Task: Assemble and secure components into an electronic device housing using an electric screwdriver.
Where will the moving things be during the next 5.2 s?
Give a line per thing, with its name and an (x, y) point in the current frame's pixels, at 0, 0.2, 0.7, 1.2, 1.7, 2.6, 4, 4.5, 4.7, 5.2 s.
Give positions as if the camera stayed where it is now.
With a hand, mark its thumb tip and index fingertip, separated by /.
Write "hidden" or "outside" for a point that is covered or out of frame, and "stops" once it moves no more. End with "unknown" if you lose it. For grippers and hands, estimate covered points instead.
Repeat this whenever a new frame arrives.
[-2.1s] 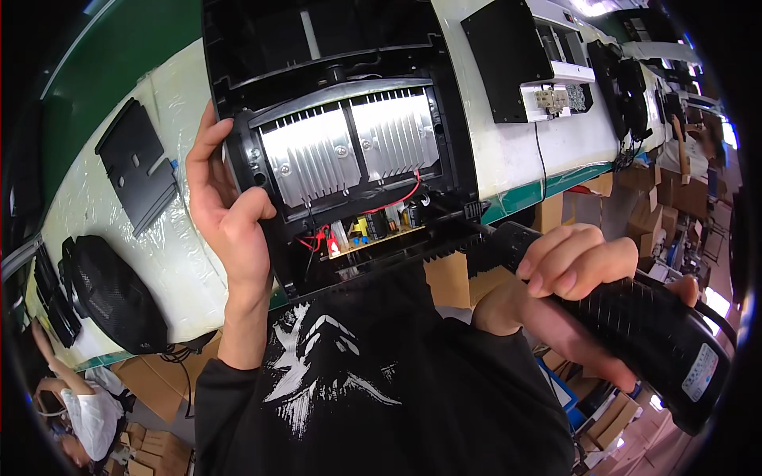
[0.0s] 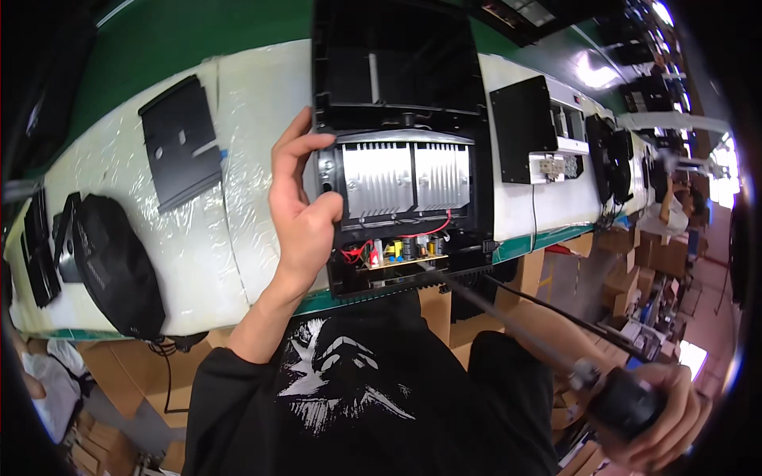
black plastic device housing with heat sinks: (402, 131) (401, 131) (393, 133) (393, 135) (387, 134) (387, 160) (384, 177) (383, 178) stops
black electric screwdriver: (625, 402) (577, 413) (438, 373) (442, 366) (415, 369) (668, 291) (693, 233) (636, 192) (615, 180) (605, 185)
left hand: (330, 198)/(331, 138) (335, 193)/(340, 140) (339, 193)/(346, 141) (341, 193)/(347, 144) (339, 192)/(341, 150) (302, 245)/(282, 147) (291, 262)/(277, 168) (297, 268)/(278, 170) (297, 268)/(278, 169) (291, 269)/(272, 172)

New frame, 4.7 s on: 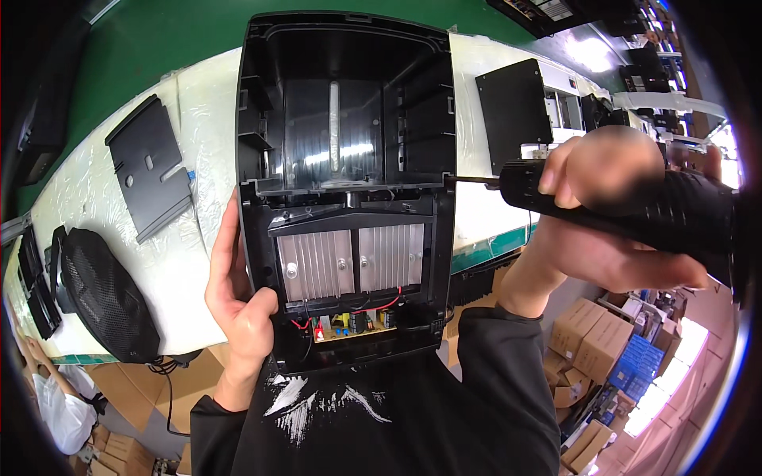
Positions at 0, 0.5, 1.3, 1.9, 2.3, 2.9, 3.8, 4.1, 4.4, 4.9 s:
black plastic device housing with heat sinks: (349, 193) (346, 195) (341, 194) (356, 194) (343, 192) (336, 192) (379, 252) (373, 260) stops
black electric screwdriver: (619, 202) (606, 203) (595, 203) (601, 203) (673, 299) (661, 241) (690, 237) (726, 233) (683, 209) (592, 188)
left hand: (269, 298)/(235, 199) (264, 299)/(229, 202) (264, 302)/(226, 203) (278, 297)/(250, 204) (263, 293)/(232, 198) (256, 298)/(226, 197) (282, 213)/(373, 155) (288, 204)/(359, 160) stops
right hand: (691, 327)/(642, 171) (681, 309)/(610, 176) (661, 321)/(587, 185) (653, 300)/(657, 134) (694, 383)/(699, 314) (679, 274)/(657, 213) unknown

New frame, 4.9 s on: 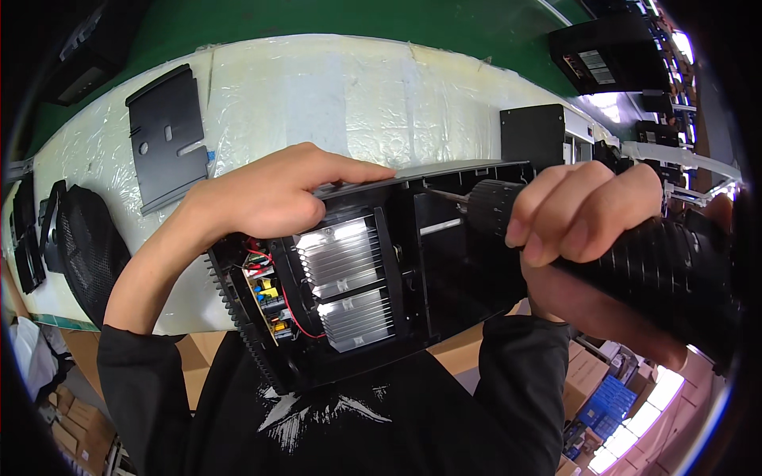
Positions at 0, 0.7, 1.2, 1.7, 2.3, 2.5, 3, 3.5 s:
black plastic device housing with heat sinks: (383, 269) (381, 268) (381, 271) (379, 270) (399, 215) (406, 186) (410, 169) (417, 163)
black electric screwdriver: (607, 244) (594, 231) (589, 229) (560, 204) (675, 351) (652, 352) (645, 302) (665, 194)
left hand: (311, 208)/(386, 174) (312, 207)/(387, 174) (311, 208)/(388, 177) (313, 202)/(388, 173) (355, 108)/(413, 131) (420, 75)/(448, 99) (479, 93)/(489, 124) (472, 332)/(506, 288)
right hand: (634, 396)/(591, 258) (642, 380)/(630, 209) (647, 393)/(686, 198) (639, 341)/(620, 111) (667, 432)/(691, 376) (646, 407)/(667, 346) (649, 348)/(646, 280) (685, 191)/(666, 179)

